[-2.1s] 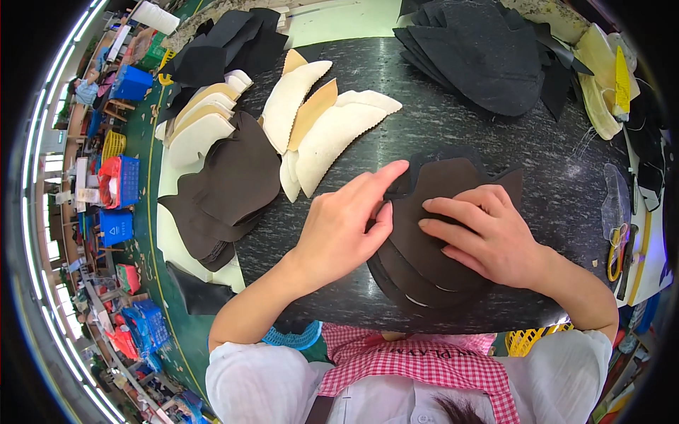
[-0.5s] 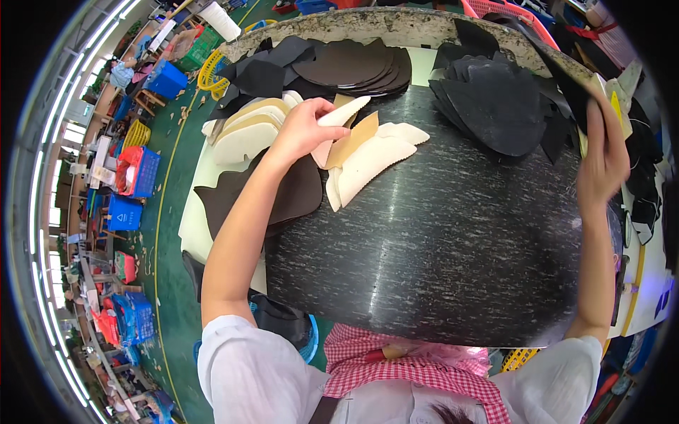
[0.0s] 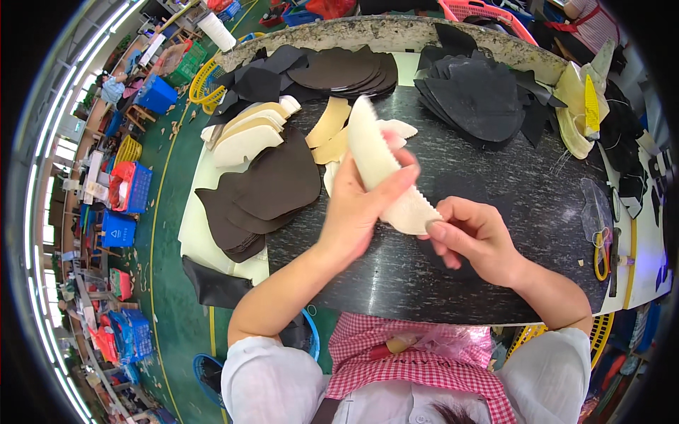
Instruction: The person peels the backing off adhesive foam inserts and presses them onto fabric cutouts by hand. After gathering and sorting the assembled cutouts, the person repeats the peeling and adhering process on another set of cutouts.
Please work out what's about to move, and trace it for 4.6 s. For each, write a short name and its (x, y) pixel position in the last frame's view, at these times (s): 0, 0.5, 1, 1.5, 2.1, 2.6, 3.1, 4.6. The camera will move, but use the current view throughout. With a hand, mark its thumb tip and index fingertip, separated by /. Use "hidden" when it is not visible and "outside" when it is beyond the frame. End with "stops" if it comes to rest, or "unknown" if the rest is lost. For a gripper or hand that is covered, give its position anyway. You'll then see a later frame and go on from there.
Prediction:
white serrated foam insert: (384, 175) (468, 233) (477, 226) (492, 197) (493, 240) (435, 319) (464, 255) (466, 286)
yellow-backed foam insert: hidden hidden hidden (407, 182) (365, 143) stops
brown fabric cutout: (279, 178) (279, 178) (279, 178) (279, 178) (279, 178) (279, 178) (279, 178) (424, 227)
left hand: (405, 162)/(385, 135) (441, 275)/(462, 242) (460, 264)/(476, 228) (381, 190)/(372, 177) (460, 276)/(472, 248) (385, 278)/(399, 293) (440, 259)/(444, 228) (414, 272)/(427, 250)
right hand: (433, 230)/(424, 236) (458, 264)/(450, 265) (472, 255)/(479, 259) (507, 205)/(497, 226) (470, 262)/(476, 272) (484, 302)/(495, 302) (492, 253)/(501, 250) (442, 287)/(446, 273)

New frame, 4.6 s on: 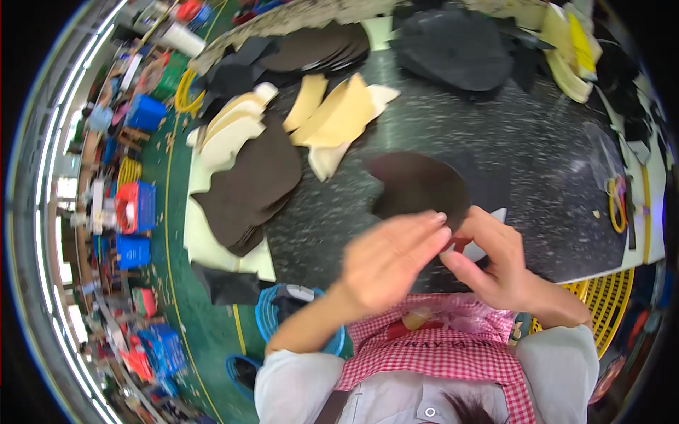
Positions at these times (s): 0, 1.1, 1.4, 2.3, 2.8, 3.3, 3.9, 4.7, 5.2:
brown fabric cutout: (419, 191) (503, 207) (515, 200) (477, 192) (454, 246) (472, 244) (462, 216) (455, 214) (453, 217)
clear plastic backing film: hidden hidden (474, 228) (489, 234) hidden hidden hidden hidden hidden
left hand: (416, 240)/(426, 215) (454, 222)/(453, 157) (441, 203)/(440, 140) (452, 218)/(459, 210) (460, 308)/(477, 278) (434, 261)/(439, 232) (428, 210)/(431, 185) (406, 207)/(416, 168) (389, 193)/(409, 154)
right hand: (449, 254)/(450, 238) (469, 243)/(467, 234) (495, 221)/(494, 229) (525, 186)/(517, 189) (497, 295)/(463, 265) (503, 229)/(485, 210) (497, 189)/(497, 166) (451, 226)/(437, 197) (452, 243)/(429, 198)

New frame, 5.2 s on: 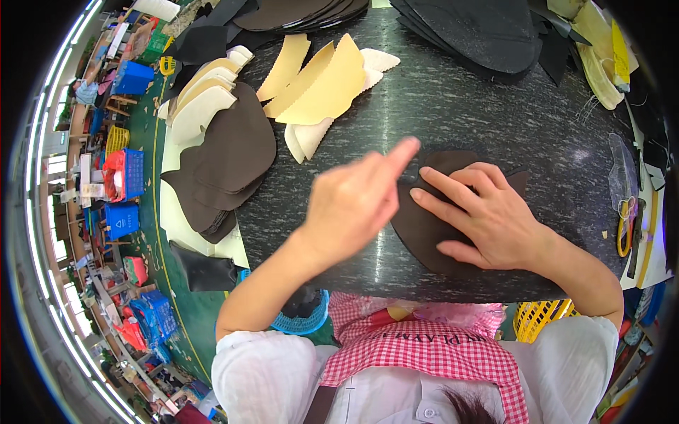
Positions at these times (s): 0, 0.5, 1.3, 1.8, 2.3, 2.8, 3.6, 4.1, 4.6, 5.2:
brown fabric cutout: (451, 214) (442, 259) stops
black fabric cutout: (472, 28) (472, 28) (485, 116) (458, 174) stops
white serrated foam insert: hidden hidden hidden hidden (262, 11) (416, 88) (376, 309) (474, 237) (468, 225) (456, 236)
bunch of cream foam inserts: (320, 127) (320, 127) (320, 127) (373, 98) (385, 87) (344, 112) stops
left hand: (377, 177)/(405, 135) (381, 220)/(416, 188) (429, 89)/(404, 32) (397, 54)/(391, 51) (271, 17)/outside (441, 136)/(423, 66) (416, 310)/(429, 284) (442, 238)/(442, 203) (436, 211)/(449, 194) (255, 164)/(254, 153)
right hand: (446, 242)/(425, 189) (483, 166)/(463, 126) (531, 183)/(525, 170) (405, 90)/(392, 74) (416, 62)/(403, 43) (479, 131)/(490, 146) (494, 295)/(499, 273) (493, 240)/(496, 234) (509, 214)/(518, 203) (466, 270)/(457, 242)

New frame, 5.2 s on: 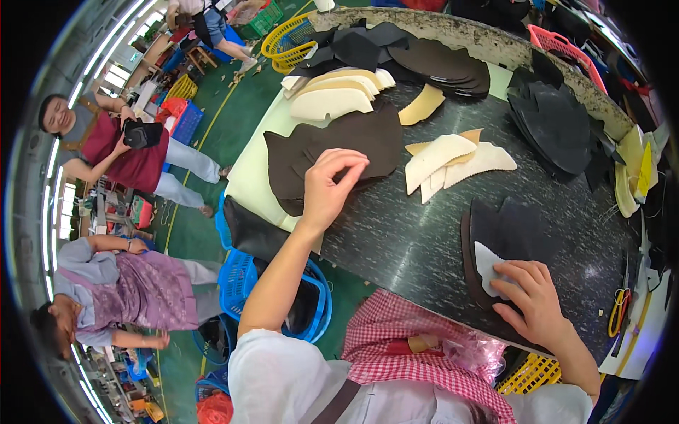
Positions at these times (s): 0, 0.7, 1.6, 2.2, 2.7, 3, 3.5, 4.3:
brown fabric cutout: (361, 140) (377, 149) (537, 242) (572, 258) (557, 211) (509, 236) (485, 210) (505, 263)
clear plastic backing film: hidden hidden hidden (527, 264) (555, 247) (555, 253) hidden hidden
left hand: (360, 169)/(363, 161) (378, 151)/(382, 142) (512, 270)/(520, 265) (522, 250)/(531, 198) (549, 241)/(557, 233) (492, 199)/(503, 198) (480, 221)/(488, 206) (488, 247)/(494, 229)
right hand: (495, 311)/(496, 285) (504, 298)/(503, 291) (519, 285)/(515, 288) (537, 274)/(536, 285) (549, 246)/(550, 236) (576, 246)/(573, 244) (477, 387)/(480, 355) (539, 261)/(546, 234)

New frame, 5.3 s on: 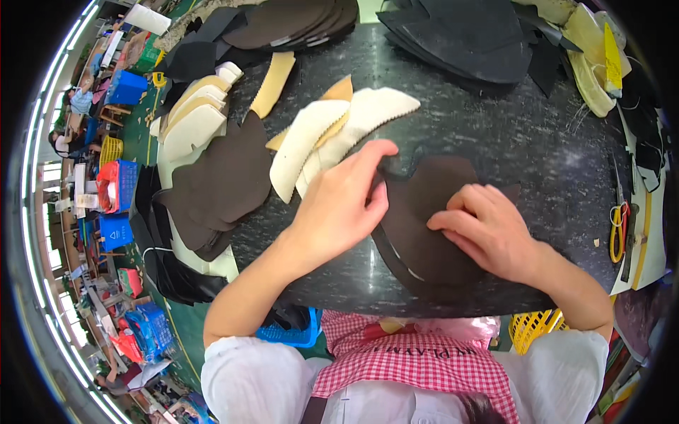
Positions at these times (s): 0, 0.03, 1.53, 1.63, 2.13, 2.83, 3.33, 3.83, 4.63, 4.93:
white serrated foam insert: hidden hidden (434, 275) (417, 272) hidden hidden hidden hidden hidden hidden
brown fabric cutout: (437, 217) (438, 218) (441, 217) (442, 218) (446, 220) (288, 17) (287, 11) hidden hidden hidden
bunch of cream foam inserts: (331, 132) (331, 132) (331, 132) (331, 132) (331, 132) (331, 132) (287, 75) (337, 2) hidden hidden
stack of long black cutouts: hidden hidden (273, 305) (273, 305) (273, 305) (273, 305) (273, 305) (273, 305) (273, 296) (278, 291)
left hand: (371, 188)/(386, 152) (365, 182)/(384, 148) (391, 244)/(401, 235) (388, 249)/(395, 243) (381, 261)/(422, 236) (304, 63)/(284, 21) (329, 136)/(279, 94) (319, 303)/(312, 295) (269, 293)/(258, 297) (277, 295)/(276, 299)
right hand: (450, 238)/(440, 227) (452, 237)/(441, 225) (477, 275)/(472, 256) (462, 291)/(448, 252) (462, 279)/(437, 264) (466, 71)/(439, 45) (332, 62)/(307, 50) (364, 8)/(357, 4) (290, 289)/(296, 272) (314, 282)/(320, 267)

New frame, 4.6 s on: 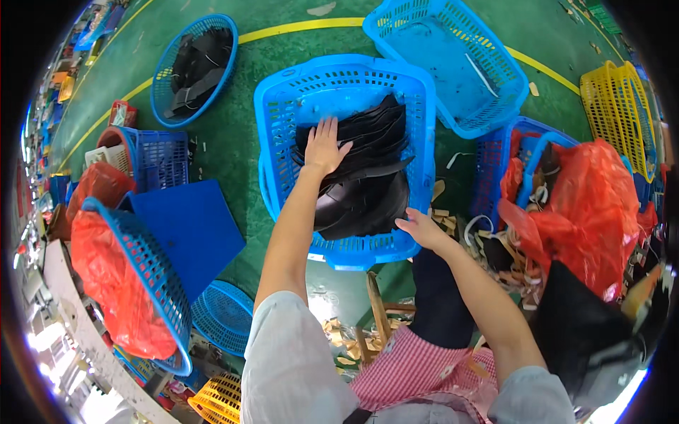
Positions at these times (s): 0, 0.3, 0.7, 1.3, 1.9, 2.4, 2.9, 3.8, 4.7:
stack of long black cutouts: (355, 170) (361, 172) (352, 191) (353, 190) (409, 164) outside (552, 419) (557, 422) (569, 417)
left hand: (347, 146)/(330, 119) (350, 167)/(326, 145) (349, 223)/(327, 189) (362, 215)/(349, 190) (408, 233)/(345, 204) unknown
right hand: (390, 226)/(403, 214) (377, 224)/(388, 218) (383, 221)/(383, 218) (380, 206)/(369, 209) (439, 199)/(413, 189) unknown

